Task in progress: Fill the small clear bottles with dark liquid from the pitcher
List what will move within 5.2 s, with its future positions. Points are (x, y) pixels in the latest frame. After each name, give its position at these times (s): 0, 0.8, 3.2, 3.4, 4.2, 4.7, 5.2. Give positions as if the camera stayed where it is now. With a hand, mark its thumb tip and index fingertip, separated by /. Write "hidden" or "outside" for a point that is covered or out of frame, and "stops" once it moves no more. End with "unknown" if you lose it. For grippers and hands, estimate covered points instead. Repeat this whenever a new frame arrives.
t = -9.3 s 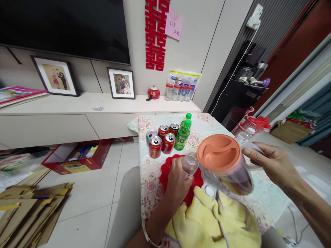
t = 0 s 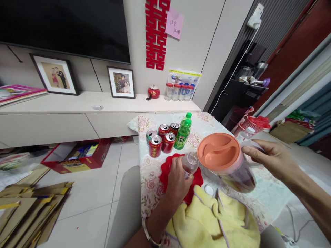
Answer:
right hand: (240, 147)/(243, 156) (239, 150)/(248, 158) (239, 149)/(243, 157) (239, 149)/(244, 156) (238, 149)/(244, 156) (237, 151)/(248, 158) (237, 151)/(250, 159)

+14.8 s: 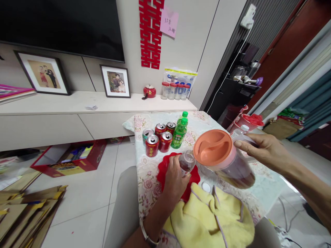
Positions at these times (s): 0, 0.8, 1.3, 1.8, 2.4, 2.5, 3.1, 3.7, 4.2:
right hand: (232, 143)/(247, 153) (233, 143)/(247, 153) (233, 143)/(246, 153) (233, 143)/(247, 153) (233, 143)/(245, 152) (233, 143)/(247, 152) (233, 143)/(245, 153) (235, 145)/(245, 155) (251, 145)/(257, 159)

